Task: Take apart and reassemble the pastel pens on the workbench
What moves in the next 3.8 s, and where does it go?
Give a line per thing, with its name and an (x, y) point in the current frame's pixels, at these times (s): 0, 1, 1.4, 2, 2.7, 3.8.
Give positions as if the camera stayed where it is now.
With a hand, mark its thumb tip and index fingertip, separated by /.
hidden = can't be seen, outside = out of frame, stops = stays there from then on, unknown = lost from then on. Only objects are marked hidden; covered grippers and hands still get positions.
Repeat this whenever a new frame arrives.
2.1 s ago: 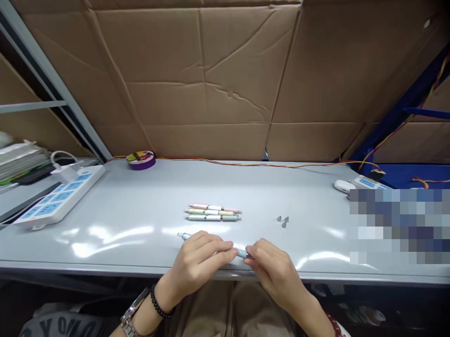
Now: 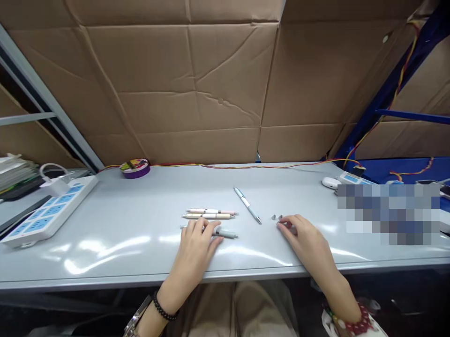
pastel green pen: (210, 232) (220, 245) (223, 248) stops
silver cone pen tip: (278, 224) (250, 246) (251, 249) (251, 250) (251, 250) hidden
left hand: (218, 235)/(221, 226) (230, 247)/(229, 249) (231, 254)/(233, 249) (233, 254)/(235, 253) (233, 253)/(236, 251) (231, 254)/(238, 255)
right hand: (281, 224)/(281, 225) (255, 249)/(250, 247) (252, 251)/(247, 248) (250, 247)/(252, 260) (248, 253)/(247, 249) (247, 256)/(253, 264)

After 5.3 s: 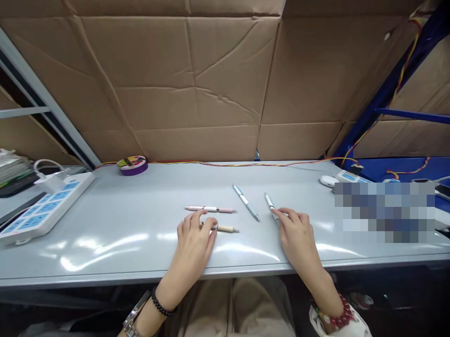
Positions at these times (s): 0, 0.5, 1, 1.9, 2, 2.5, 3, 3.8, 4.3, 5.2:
pastel yellow pen: (212, 227) (216, 232) (219, 232) (223, 239) (224, 237) (225, 239) (226, 242) stops
silver cone pen tip: hidden hidden (267, 227) (250, 241) (251, 239) (251, 240) stops
left hand: (213, 230)/(217, 225) (216, 232)/(222, 233) (219, 233)/(225, 231) (224, 238)/(231, 233) (224, 239)/(232, 234) (225, 240)/(232, 236) (223, 241)/(232, 240) (230, 249)/(229, 248) stops
right hand: (282, 221)/(271, 210) (287, 220)/(276, 214) (275, 231)/(269, 228) (255, 243)/(248, 239) (255, 243)/(248, 239) (254, 241)/(248, 243) (256, 245)/(248, 245) (252, 243)/(251, 251) (251, 245)/(247, 242) (249, 245)/(246, 243)

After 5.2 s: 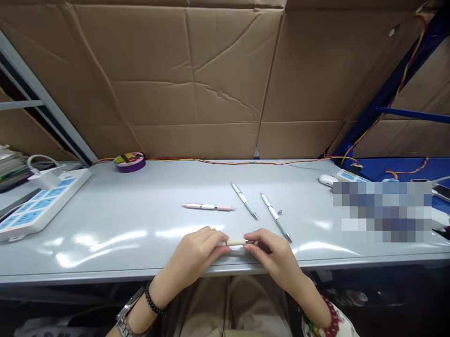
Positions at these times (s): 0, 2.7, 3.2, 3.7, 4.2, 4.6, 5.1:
pastel yellow pen: (223, 243) (262, 203) stops
pastel pink pen: (208, 207) (208, 207) (214, 217) (230, 231) (229, 229) (230, 230) (225, 235)
silver cone pen tip: (280, 212) hidden hidden (266, 227) (258, 230) (261, 228) (254, 232)
left hand: (228, 246)/(227, 245) (202, 208)/(203, 193) (202, 215)/(207, 218) (216, 234)/(226, 232) (214, 231)/(225, 227) (211, 232)/(225, 227) (210, 230)/(218, 231)
right hand: (247, 244)/(244, 242) (285, 214)/(276, 210) (286, 212)/(283, 212) (272, 232)/(268, 231) (265, 235)/(260, 232) (265, 230)/(261, 229) (260, 234)/(253, 232)

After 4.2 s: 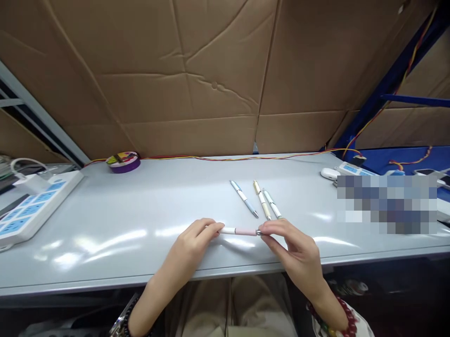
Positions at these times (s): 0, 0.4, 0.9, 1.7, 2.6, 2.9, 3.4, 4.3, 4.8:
pastel pink pen: (228, 230) (230, 232) (224, 237) (225, 239) (225, 240) (226, 242) (227, 243) (230, 259) (259, 199)
silver cone pen tip: (259, 232) (263, 229) (255, 234) (257, 238) (258, 239) (259, 243) hidden hidden hidden
left hand: (212, 233)/(223, 228) (209, 234)/(224, 228) (207, 233)/(216, 233) (221, 240)/(219, 241) (222, 245)/(222, 239) (224, 246)/(223, 239) (222, 246)/(223, 240) (222, 257)/(226, 252) (214, 241)/(217, 220)
right hand: (266, 236)/(261, 233) (266, 231)/(262, 230) (261, 235)/(253, 234) (255, 238)/(254, 237) (256, 243)/(252, 243) (259, 244)/(260, 256) (256, 242)/(258, 256) (258, 269)/(278, 270) (281, 225)/(281, 214)

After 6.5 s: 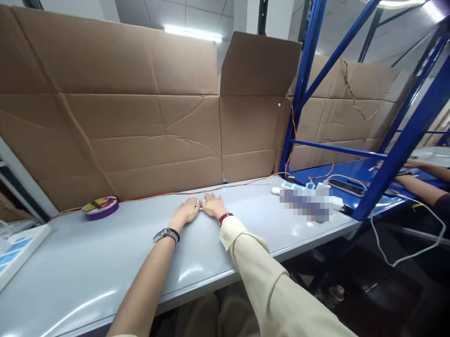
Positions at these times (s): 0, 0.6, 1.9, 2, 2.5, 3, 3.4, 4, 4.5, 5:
pastel blue pen: hidden (203, 242) (201, 215) (201, 218) (201, 217) (204, 220) (206, 222) (206, 218) (203, 215) (196, 214)
pastel pink pen: hidden (202, 238) (200, 224) stops
left hand: (202, 206)/(200, 200) (201, 254)/(201, 231) (201, 232)/(199, 231) (201, 234)/(199, 235) (195, 229)/(202, 233) (195, 223)/(200, 225) (200, 226)/(200, 225) (199, 225)/(199, 222) (197, 221)/(195, 220) (192, 224)/(193, 222)
right hand: (201, 206)/(201, 198) (206, 244)/(200, 225) (216, 212)/(224, 221) (216, 213)/(225, 222) (217, 215)/(220, 217) (218, 208)/(226, 215) (219, 209)/(227, 215) (219, 205)/(227, 214) (217, 209)/(226, 218) (212, 212)/(214, 218)

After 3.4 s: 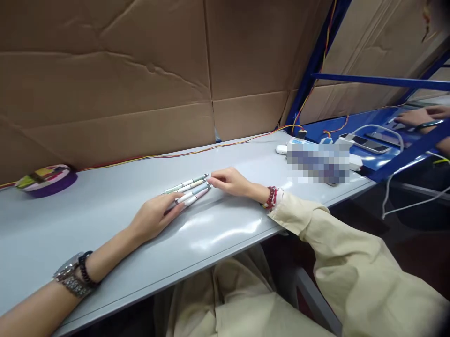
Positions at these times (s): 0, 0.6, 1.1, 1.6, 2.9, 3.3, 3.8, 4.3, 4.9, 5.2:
pastel blue pen: (191, 198) (191, 193) (187, 189) (177, 195) (173, 209) (172, 209) (167, 211) (169, 218) (166, 212) (169, 213)
left hand: (183, 203)/(185, 199) (182, 202)/(183, 196) (178, 197)/(176, 194) (170, 202)/(173, 198) (171, 212)/(176, 215) (171, 210)/(170, 222) (171, 219)/(188, 207) (170, 219)/(185, 211) (169, 213)/(175, 207) (172, 215)/(177, 211)
right hand: (208, 180)/(220, 187) (209, 175)/(219, 186) (206, 180)/(219, 191) (198, 186)/(202, 192) (194, 193)/(207, 204) (195, 200)/(192, 201) (189, 201)/(187, 204) (193, 203)/(206, 212) (204, 198)/(220, 198) (197, 197)/(193, 193)

